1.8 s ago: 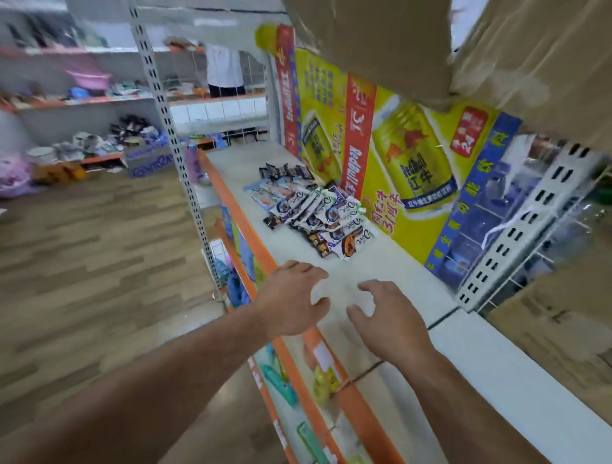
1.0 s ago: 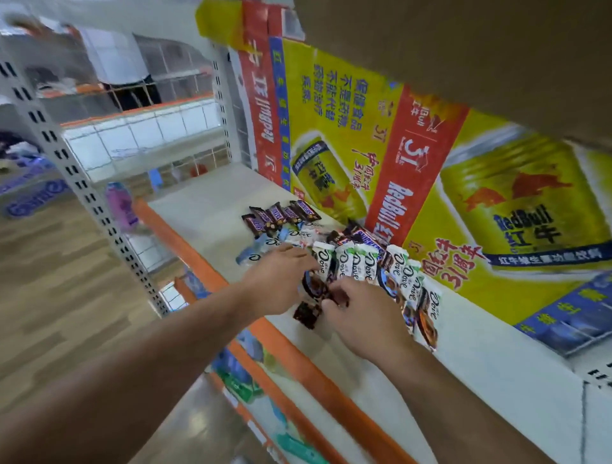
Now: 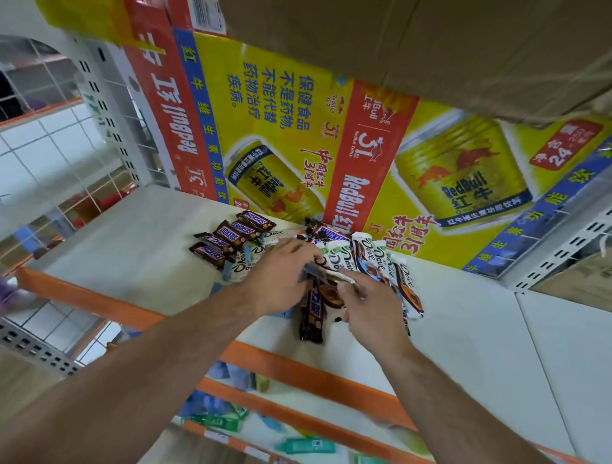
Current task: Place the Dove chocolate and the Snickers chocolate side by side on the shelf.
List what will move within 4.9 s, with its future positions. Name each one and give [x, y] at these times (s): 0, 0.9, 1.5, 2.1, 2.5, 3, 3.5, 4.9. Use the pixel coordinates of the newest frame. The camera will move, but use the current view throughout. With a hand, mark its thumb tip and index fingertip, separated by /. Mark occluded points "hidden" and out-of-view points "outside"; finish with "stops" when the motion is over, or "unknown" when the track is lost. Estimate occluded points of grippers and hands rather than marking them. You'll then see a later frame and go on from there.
Snickers chocolate bar: [313, 311] [314, 282] [361, 326] [478, 368] outside outside outside outside
white and blue Dove bar: [334, 276] [368, 286] [416, 301] [537, 417] outside outside outside outside
left hand: [306, 280]/[318, 258] [312, 283]/[310, 287] [376, 310]/[369, 305] [466, 389]/[474, 355] outside outside outside outside
right hand: [341, 282]/[332, 271] [393, 310]/[396, 290] [446, 337]/[452, 316] outside/[586, 449] outside outside outside outside

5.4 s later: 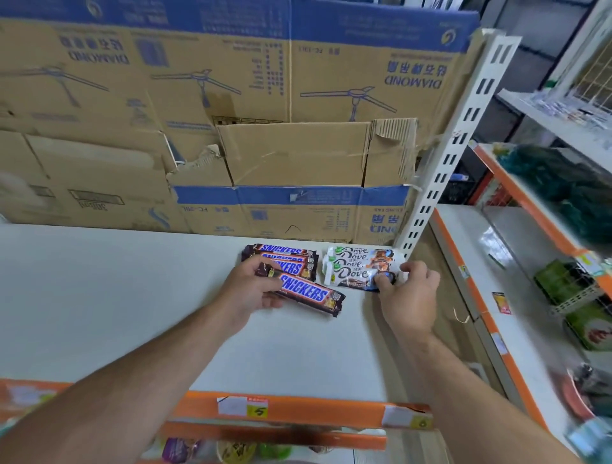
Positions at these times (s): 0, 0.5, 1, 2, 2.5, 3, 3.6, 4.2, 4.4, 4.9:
Snickers chocolate bar: [301, 289] [279, 279] [278, 277] stops
left hand: [281, 285]/[281, 272] [258, 290]/[259, 267] [258, 277]/[259, 260] [227, 296]/[213, 262] [63, 320]/[66, 291] outside outside outside outside outside
right hand: [380, 276]/[401, 270] [346, 306]/[359, 305] [344, 307]/[357, 310] [315, 329]/[350, 317] [135, 332]/[174, 299] outside outside outside outside outside

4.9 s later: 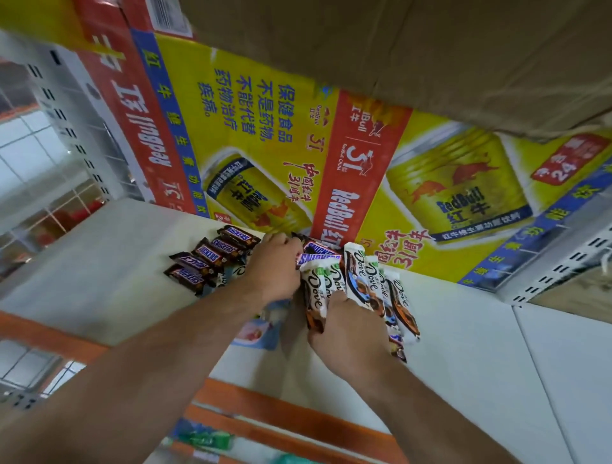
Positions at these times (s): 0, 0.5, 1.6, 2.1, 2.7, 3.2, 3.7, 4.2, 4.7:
Snickers chocolate bar: [318, 251] [320, 242] [474, 327] [573, 427] outside outside outside outside outside
white and brown Dove bar: [316, 295] [327, 300] [517, 401] outside outside outside outside outside outside
left hand: [295, 270]/[299, 252] [301, 259]/[301, 238] [452, 344]/[453, 319] [534, 434]/[544, 410] outside outside outside outside outside
right hand: [309, 322]/[330, 306] [347, 305]/[351, 303] [572, 424]/[561, 408] outside outside outside outside outside outside

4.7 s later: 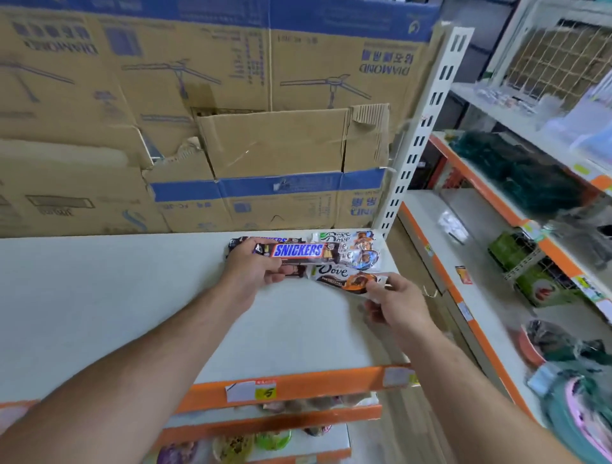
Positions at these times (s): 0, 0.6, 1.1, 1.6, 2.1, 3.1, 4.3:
Snickers chocolate bar: [297, 252] [289, 270] [274, 277] [259, 275] [261, 275] [254, 279] hidden
white and brown Dove bar: [346, 277] [346, 265] [343, 267] [343, 267] [343, 267] [343, 267] hidden
left hand: [279, 265]/[279, 247] [268, 282]/[268, 261] [257, 290]/[257, 267] [242, 278]/[243, 261] [245, 277]/[236, 260] [195, 325]/[186, 293] outside
right hand: [369, 288]/[365, 288] [375, 261]/[386, 267] [325, 301]/[340, 299] [326, 300]/[340, 298] [328, 300]/[339, 300] [251, 333]/[261, 306] outside

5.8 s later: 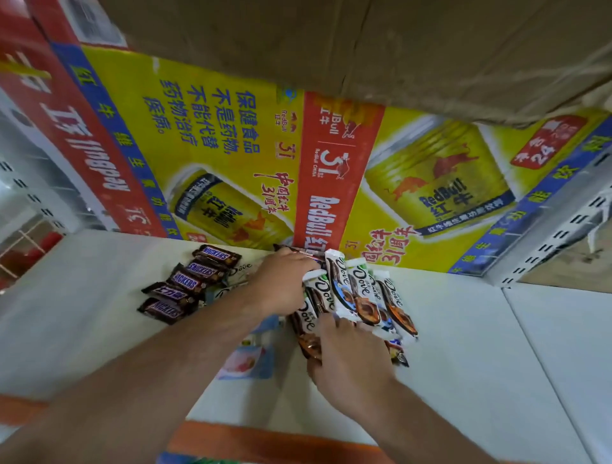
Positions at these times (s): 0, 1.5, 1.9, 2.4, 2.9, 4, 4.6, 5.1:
Snickers chocolate bar: [304, 255] [372, 271] [427, 309] [525, 405] outside outside outside outside
white and brown Dove bar: [307, 325] [410, 332] [472, 356] [567, 457] outside outside outside outside
left hand: [300, 284]/[321, 260] [369, 291]/[364, 270] [406, 336]/[406, 292] [464, 431]/[491, 381] outside outside outside outside
right hand: [306, 350]/[319, 324] [430, 336]/[433, 340] [487, 352]/[488, 353] [601, 456]/[591, 454] outside outside outside outside

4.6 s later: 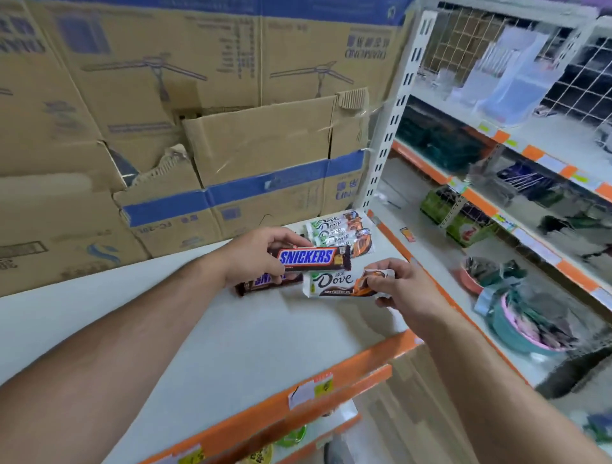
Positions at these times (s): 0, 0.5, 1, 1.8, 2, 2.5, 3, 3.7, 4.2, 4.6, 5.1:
Snickers chocolate bar: [311, 258] [320, 278] [316, 284] [289, 295] [286, 295] [280, 285] [276, 285] [276, 285] hidden hidden hidden
white and brown Dove bar: [346, 283] [346, 258] [345, 254] [349, 257] [349, 255] [349, 255] [349, 255] [349, 255] hidden hidden hidden
left hand: [279, 276]/[307, 249] [297, 300]/[317, 271] [298, 308]/[311, 278] [277, 316]/[285, 289] [272, 315]/[281, 287] [260, 295]/[262, 275] [265, 299]/[234, 260] [124, 420]/[100, 388] outside unknown
right hand: [368, 282]/[367, 276] [367, 253]/[370, 251] [362, 259]/[368, 251] [342, 310]/[335, 271] [342, 307]/[332, 263] [342, 307]/[333, 264] [341, 309]/[333, 268] [233, 401]/[231, 363] outside unknown

